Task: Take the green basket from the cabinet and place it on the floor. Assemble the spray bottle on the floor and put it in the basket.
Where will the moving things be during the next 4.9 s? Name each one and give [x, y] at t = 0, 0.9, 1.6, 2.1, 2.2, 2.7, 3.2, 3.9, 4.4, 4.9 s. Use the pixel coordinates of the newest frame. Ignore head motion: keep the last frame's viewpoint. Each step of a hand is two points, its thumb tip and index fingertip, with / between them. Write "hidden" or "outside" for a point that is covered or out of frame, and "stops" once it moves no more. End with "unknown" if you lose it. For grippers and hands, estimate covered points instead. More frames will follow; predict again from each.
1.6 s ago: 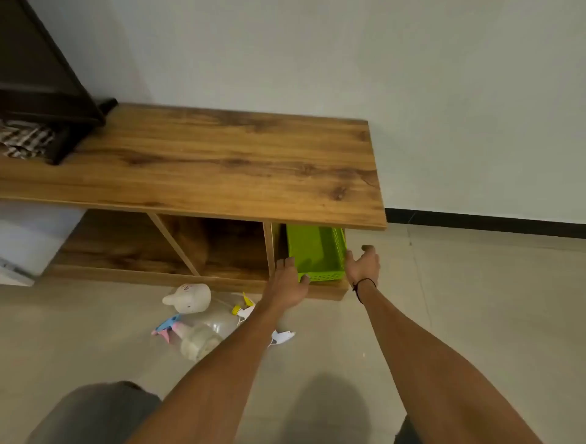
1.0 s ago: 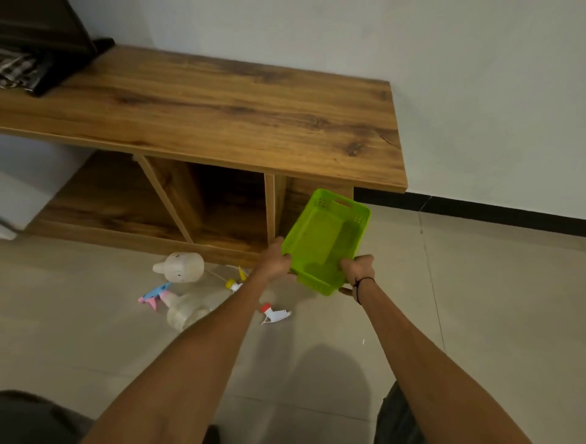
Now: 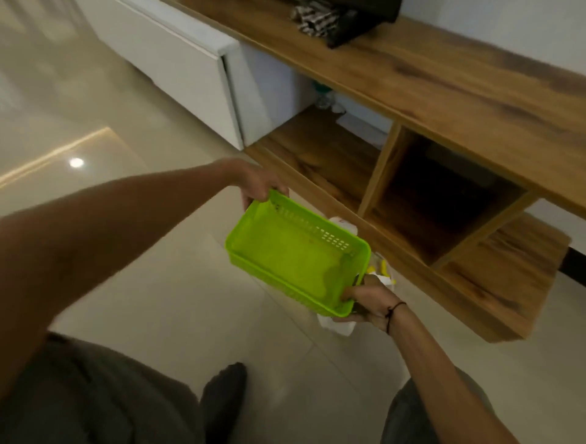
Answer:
green plastic basket: [298, 254] [259, 272] stops
white printed bottle: [337, 324] [337, 324] [337, 324] [337, 324] [337, 324] [343, 304] [315, 268] [315, 245] [331, 247] [320, 235]
white spray head with red collar: [398, 320] [398, 320] [398, 320] [398, 320] [398, 320] [398, 320] [398, 320] hidden hidden [406, 279]
left hand: [258, 200]/[281, 207] [245, 241]/[242, 226] [250, 223]/[248, 207] [283, 237]/[288, 235] [283, 239]/[289, 237] [289, 247]/[293, 247] [312, 269]/[316, 248] [324, 264]/[325, 237] [330, 268]/[338, 243] [320, 258]/[331, 233]
right hand: [339, 296]/[335, 280] [258, 321]/[270, 314] [268, 321]/[271, 326] [300, 281]/[300, 281] [306, 282]/[306, 278] [333, 311]/[328, 304] [315, 248]/[325, 245] [351, 266]/[363, 253] [389, 298]/[397, 291] [407, 289]/[400, 274]

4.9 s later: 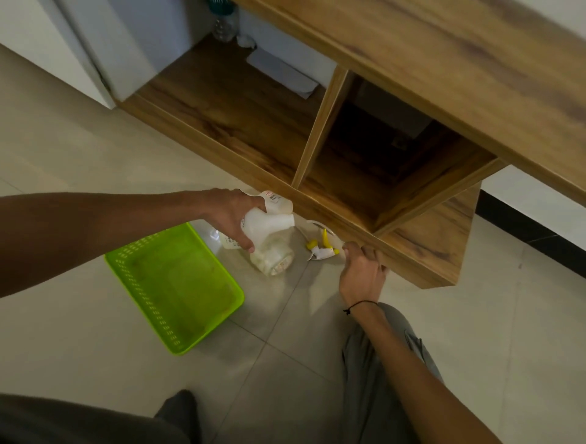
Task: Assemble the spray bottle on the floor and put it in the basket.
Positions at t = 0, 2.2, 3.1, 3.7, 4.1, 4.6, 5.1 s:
white printed bottle: [255, 227] [324, 208] [317, 203] [322, 187] [301, 172] [269, 187] [273, 188]
white spray head with red collar: [353, 252] [376, 112] [358, 163] [360, 159] [371, 167] [353, 185] [355, 191]
left hand: [258, 253]/[265, 216] [322, 228]/[323, 202] [310, 238]/[312, 188] [321, 231]/[310, 174] [267, 146]/[281, 199] [247, 213]/[270, 190] [252, 223]/[271, 178]
right hand: [356, 265]/[347, 249] [283, 186]/[301, 168] [331, 188]/[338, 163] [325, 175]/[353, 168] [330, 179]/[342, 176] [316, 195]/[320, 189] [318, 205]/[325, 196]

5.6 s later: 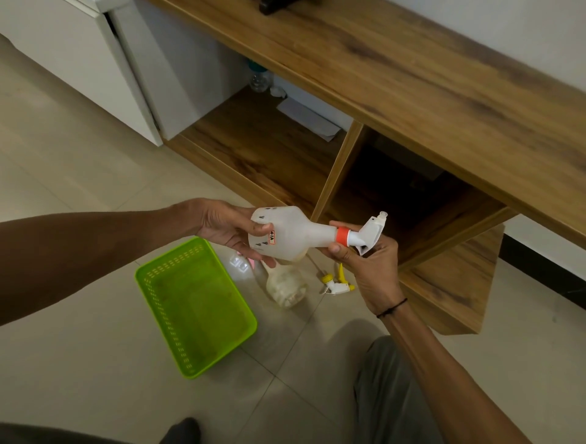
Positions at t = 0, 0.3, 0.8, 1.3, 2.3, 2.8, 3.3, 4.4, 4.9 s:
white printed bottle: [286, 233] [285, 234] [291, 218] [287, 220] [223, 244] [195, 271] [193, 271] [199, 270] [199, 270]
white spray head with red collar: [366, 233] [368, 235] [368, 226] [362, 226] [247, 219] [182, 240] [178, 248] stops
spray bottle with blue and pink head: [284, 283] [284, 283] [284, 283] [284, 283] [284, 283] [284, 283] [284, 283] [271, 270] [250, 248]
left hand: [274, 229]/[288, 242] [276, 222]/[284, 246] [284, 182]/[295, 231] [271, 222]/[282, 213] [203, 273]/[215, 230] [186, 272]/[186, 246] [159, 267]/[174, 243] [217, 212]/[229, 215] [249, 215]/[240, 223]
right hand: [333, 242]/[337, 221] [334, 247]/[336, 230] [333, 227]/[337, 223] [329, 230]/[332, 229] [226, 235]/[243, 239] [186, 249]/[197, 250] [183, 269]/[193, 253] [265, 295]/[279, 259] [244, 271]/[260, 233]

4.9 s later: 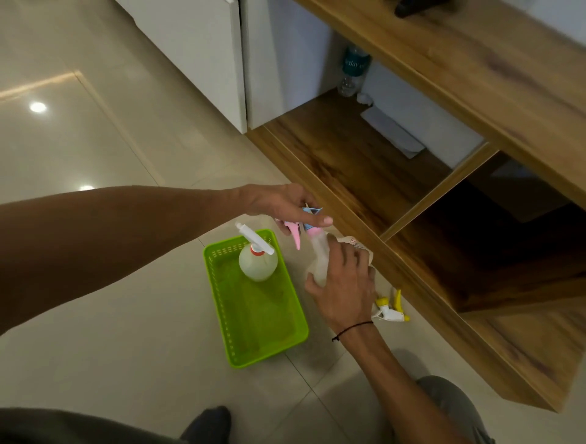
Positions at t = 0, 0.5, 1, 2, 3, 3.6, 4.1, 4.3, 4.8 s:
spray bottle with blue and pink head: [322, 254] [326, 258] [327, 244] [328, 232] [297, 246] [259, 296] [235, 297] stops
left hand: [333, 221]/[315, 226] [322, 207]/[296, 222] [311, 191]/[285, 211] [304, 182]/[282, 205] [299, 193]/[268, 203] [255, 281]/[268, 270] [224, 294]/[245, 286] [223, 286]/[241, 276] [251, 270]/[235, 266]
right hand: [310, 276]/[333, 240] [316, 264]/[325, 229] [352, 232]/[337, 234] [339, 229]/[349, 223] [284, 261]/[312, 224] [241, 316]/[280, 277] [224, 312]/[251, 288] [225, 309]/[253, 286] [240, 310]/[265, 286]

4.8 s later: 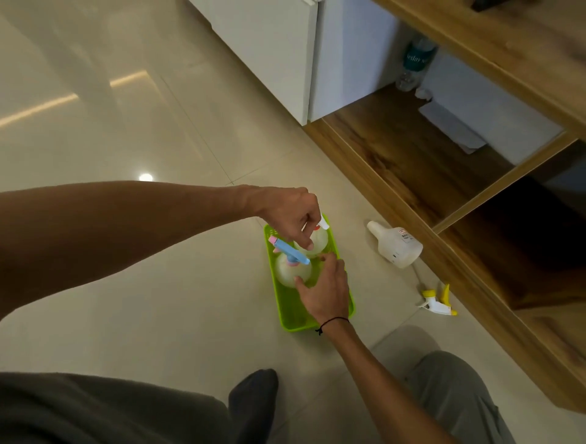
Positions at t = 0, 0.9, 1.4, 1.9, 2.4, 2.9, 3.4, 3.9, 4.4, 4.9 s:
white printed bottle: [397, 245] [402, 233] [411, 228] [417, 206] [410, 207] [397, 203] [401, 202] [403, 205] [423, 212] [425, 213]
yellow and white spray head: [439, 304] [439, 304] [439, 304] [439, 304] [440, 301] [458, 275] [487, 262] [489, 256] [466, 231] [464, 228]
left hand: [312, 244]/[299, 238] [392, 214]/[386, 216] [405, 214]/[372, 223] [423, 219]/[394, 205] [413, 229]/[396, 201] [383, 230]/[386, 192] [373, 221]/[398, 184] [375, 223]/[405, 188] [392, 230]/[417, 196] [394, 237]/[420, 205]
right hand: [296, 281]/[319, 263] [387, 255]/[404, 232] [379, 246]/[416, 235] [389, 225]/[410, 224] [420, 299]/[437, 283] [444, 292]/[451, 278] [481, 287]/[482, 259] [483, 280]/[480, 251] [454, 235]/[466, 222] [447, 230]/[456, 221]

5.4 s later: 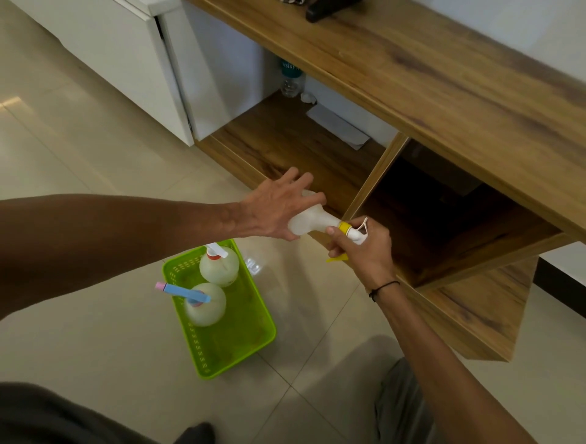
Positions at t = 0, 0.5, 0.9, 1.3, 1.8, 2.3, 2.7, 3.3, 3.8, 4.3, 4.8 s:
white printed bottle: [309, 216] [321, 209] [314, 208] [308, 207] [307, 205] [301, 209] [298, 214] [298, 210] [266, 231] [241, 282] [234, 320]
yellow and white spray head: [353, 235] [370, 241] [370, 243] [364, 240] [361, 240] [353, 243] [352, 245] [354, 244] [318, 243] [267, 265] [232, 300]
left hand: [296, 240]/[317, 200] [328, 223]/[327, 172] [312, 195]/[317, 192] [310, 182]/[311, 200] [305, 173]/[309, 192] [303, 172]/[299, 206] [304, 181]/[297, 212] [300, 180]/[303, 199] [272, 202]/[274, 213] [254, 233]/[260, 238] [236, 229]/[242, 235]
right hand: [327, 229]/[342, 232] [346, 230]/[356, 234] [346, 231]/[352, 232] [339, 229]/[346, 229] [335, 230]/[345, 229] [328, 237]/[339, 230] [324, 239]/[335, 230] [328, 230]/[333, 235] [293, 240]/[314, 235] [263, 269]/[272, 252] [240, 304]/[239, 286]

